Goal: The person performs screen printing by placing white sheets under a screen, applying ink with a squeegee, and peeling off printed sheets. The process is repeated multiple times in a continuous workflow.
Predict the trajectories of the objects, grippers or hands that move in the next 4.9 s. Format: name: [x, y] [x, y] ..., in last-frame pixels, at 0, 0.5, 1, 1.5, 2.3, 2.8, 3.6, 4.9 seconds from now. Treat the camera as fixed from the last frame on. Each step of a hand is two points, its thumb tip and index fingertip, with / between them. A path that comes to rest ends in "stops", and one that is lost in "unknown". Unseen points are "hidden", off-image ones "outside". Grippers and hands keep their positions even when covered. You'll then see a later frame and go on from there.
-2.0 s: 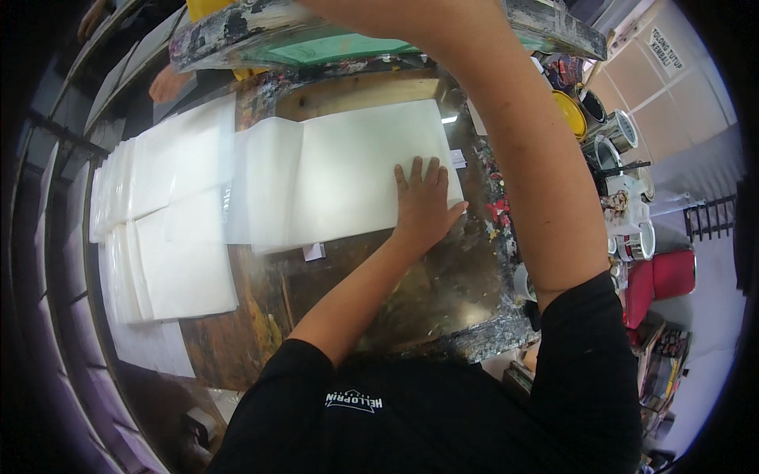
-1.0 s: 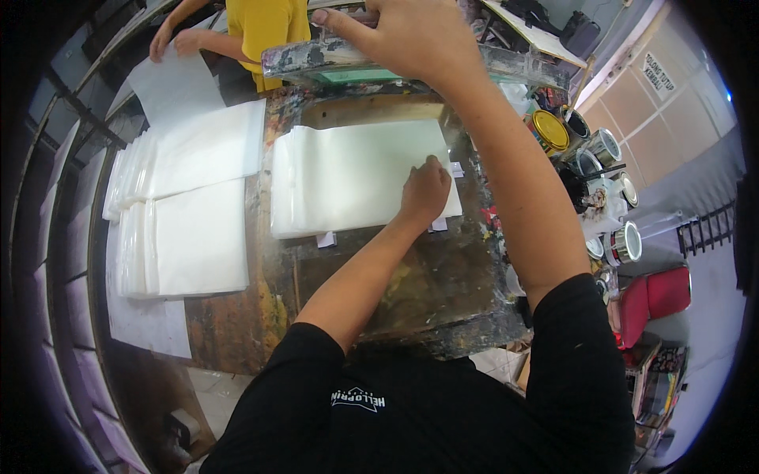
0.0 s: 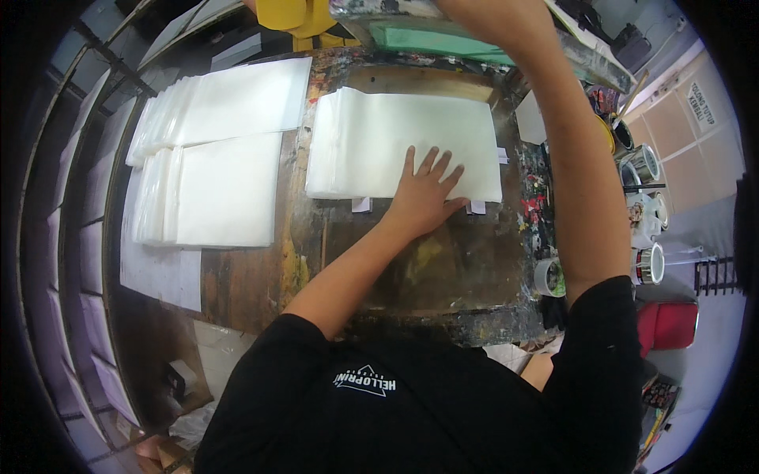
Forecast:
screen printing frame with green mesh: [463, 38] [467, 45] [455, 100] [439, 141] [445, 136] [450, 76] [462, 60] [473, 42]
wooden squeegee: hidden hidden [436, 66] [422, 200] [424, 135] [443, 50] [442, 9] hidden
translucent white plastic bag: [409, 146] [409, 146] [409, 146] [409, 146] [409, 146] [409, 146] [371, 130] [269, 73]
left hand: [461, 197]/[455, 161] [449, 202]/[449, 177] [396, 134]/[338, 81] [387, 239]/[355, 190] [388, 230]/[351, 185] [336, 125]/[308, 108] [239, 141]/[227, 151] [495, 195]/[490, 166]
right hand: outside outside/[455, 1] [403, 66]/[448, 58] [428, 209]/[421, 188] [423, 145]/[424, 129] [401, 49]/[464, 56] outside/[457, 24] outside

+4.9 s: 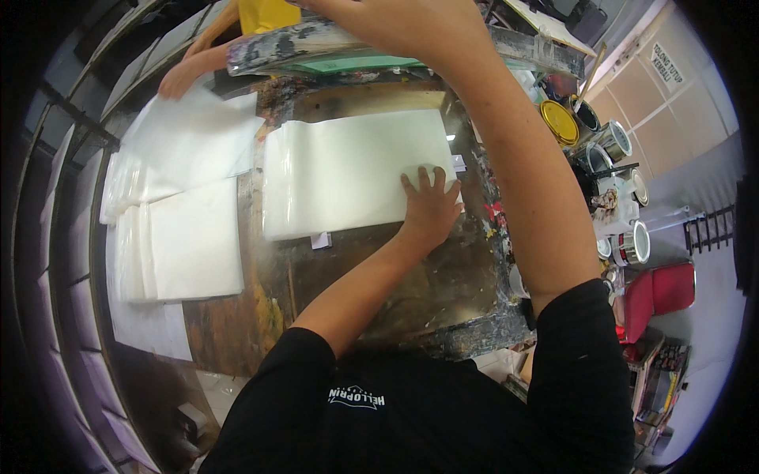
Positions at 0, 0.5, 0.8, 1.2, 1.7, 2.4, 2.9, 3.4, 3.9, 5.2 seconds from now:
screen printing frame with green mesh: [401, 57] [396, 146] [392, 155] [394, 154] [396, 150] [389, 74] [402, 81] [401, 79] [387, 74] [368, 70]
wooden squeegee: hidden [377, 184] [384, 223] [363, 107] [385, 199] [356, 18] [366, 34] [369, 35] [367, 25] hidden
translucent white plastic bag: [362, 172] [362, 172] [362, 172] [362, 172] [362, 172] [362, 172] [363, 177] [354, 183] [360, 175] [281, 254]
left hand: [460, 204]/[452, 175] [364, 237]/[315, 191] [365, 261]/[315, 220] [364, 265]/[312, 219] [358, 251]/[307, 213] [304, 218]/[294, 214] [303, 212]/[289, 198] [304, 198]/[297, 192] [310, 196]/[296, 183] [221, 244]/[219, 243]
right hand: outside/[379, 9] [382, 197]/[380, 170] [390, 234]/[381, 216] [367, 113]/[365, 101] [380, 209]/[391, 185] [296, 23]/[323, 6] [305, 48]/[364, 40] [311, 47]/[379, 43] [307, 35]/[379, 37] [312, 25]/[381, 52]

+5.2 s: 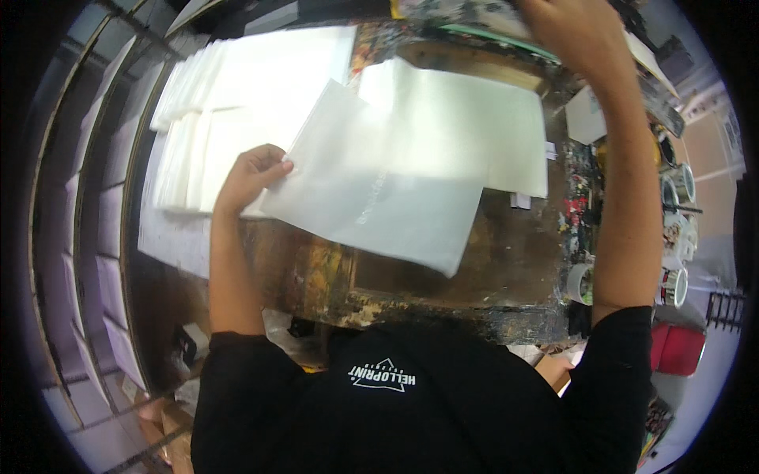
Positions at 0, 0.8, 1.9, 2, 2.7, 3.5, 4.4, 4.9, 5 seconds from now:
screen printing frame with green mesh: [516, 30] [493, 28] [500, 31] [501, 31] [551, 38] [545, 28] [500, 121] [494, 125] [493, 124]
wooden squeegee: hidden hidden hidden hidden hidden hidden [477, 173] [470, 83] [468, 69]
translucent white plastic bag: [377, 184] [318, 231] [311, 230] [311, 229] [290, 152] [290, 152] hidden hidden hidden
left hand: [289, 165]/[286, 165] [266, 175]/[262, 170] [256, 172]/[252, 167] [256, 172]/[251, 166] [454, 148]/[459, 113] [526, 190]/[531, 164] [440, 213]/[400, 155] [436, 226]/[398, 165] [437, 224]/[397, 162]
right hand: outside/[527, 18] outside/[543, 11] outside/[547, 24] outside/[548, 25] outside/[540, 2] outside [490, 186]/[479, 161] [475, 93]/[472, 79] [473, 74]/[470, 63]

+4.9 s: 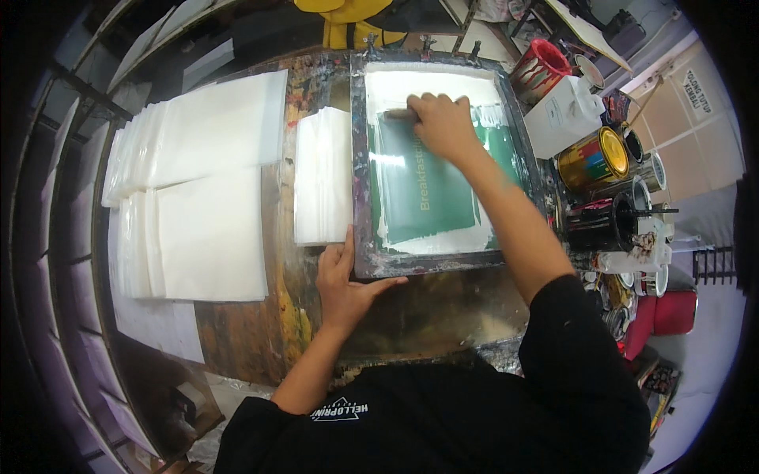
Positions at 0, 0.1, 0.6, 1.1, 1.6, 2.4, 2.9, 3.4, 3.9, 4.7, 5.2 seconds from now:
screen printing frame with green mesh: [446, 161] [445, 160] [446, 156] [485, 123] [490, 73] [508, 81] [511, 84] [515, 83] [510, 78] [498, 72] [447, 161]
wooden squeegee: [415, 115] [412, 98] [432, 203] [470, 70] [479, 2] outside outside [470, 1] hidden hidden [432, 234]
translucent white plastic bag: [333, 175] [333, 175] [333, 175] [333, 175] [419, 180] [249, 242] [249, 242] [249, 242] hidden hidden hidden
left hand: [400, 280]/[350, 225] [401, 279]/[349, 223] [397, 267]/[347, 217] [346, 198]/[314, 185] [350, 192]/[341, 198] [462, 222]/[457, 187] [456, 203]/[453, 179] [448, 192]/[445, 177] [479, 213]/[480, 185] [475, 203]/[463, 163] [399, 272]/[350, 221]
right hand: [422, 126]/[416, 111] [417, 104]/[413, 91] [431, 214]/[439, 190] [410, 76]/[487, 74] outside/[492, 27] outside/[492, 33] outside/[489, 25] outside/[482, 23] outside outside/[475, 32] [441, 243]/[429, 222]

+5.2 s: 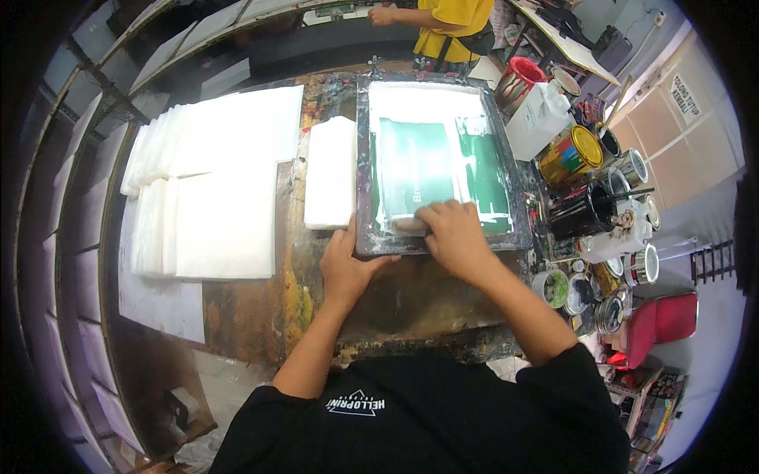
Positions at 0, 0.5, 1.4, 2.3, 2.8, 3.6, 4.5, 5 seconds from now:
screen printing frame with green mesh: [436, 161] [436, 161] [452, 105] [461, 95] [475, 91] [472, 62] [468, 73] [471, 80]
wooden squeegee: [425, 224] [407, 116] [446, 74] [441, 45] [446, 42] hidden hidden [437, 21]
translucent white plastic bag: [339, 173] [339, 173] [339, 173] [407, 173] [412, 156] [332, 163] [332, 163] hidden
left hand: [395, 260]/[352, 214] [391, 266]/[353, 217] [359, 167]/[326, 145] [340, 178]/[330, 174] [324, 140]/[314, 130] [461, 219]/[465, 195] [486, 215]/[484, 189] [482, 192]/[475, 172]
right hand: [432, 233]/[422, 213] [410, 124]/[407, 112] [398, 75]/[451, 70] [394, 42]/[446, 49] [391, 37]/[444, 45] outside/[456, 23] [394, 4]/[426, 3] [397, 14]/outside

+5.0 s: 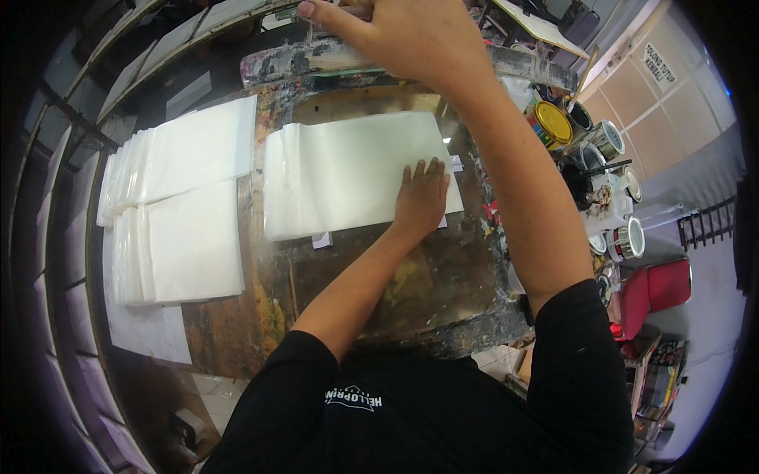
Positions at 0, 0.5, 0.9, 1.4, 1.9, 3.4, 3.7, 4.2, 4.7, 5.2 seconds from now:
screen printing frame with green mesh: [406, 69] [400, 54] [392, 54] [393, 150] [394, 157] [385, 71] [395, 75] [399, 63] [407, 54] [405, 60]
wooden squeegee: [362, 12] [371, 100] [377, 155] [381, 203] [364, 131] [369, 24] [364, 28] [364, 12] hidden hidden
translucent white plastic bag: [364, 174] [364, 174] [364, 174] [364, 174] [364, 174] [363, 173] [351, 158] [228, 195] stops
left hand: [447, 183]/[438, 162] [415, 207]/[412, 181] [419, 205]/[410, 174] [362, 249]/[309, 201] [362, 268]/[313, 221] [306, 202]/[297, 208] [263, 164]/[260, 174] [419, 209]/[415, 182] [426, 200]/[426, 179] [428, 202]/[428, 178]
right hand: [312, 13]/outside outside/[369, 7] [307, 5]/[388, 31] [400, 210]/[385, 191] [370, 143]/[365, 128] [316, 26]/[379, 30] [314, 29]/[379, 35] [314, 8]/[385, 24] outside/[393, 19] [312, 1]/[384, 21]

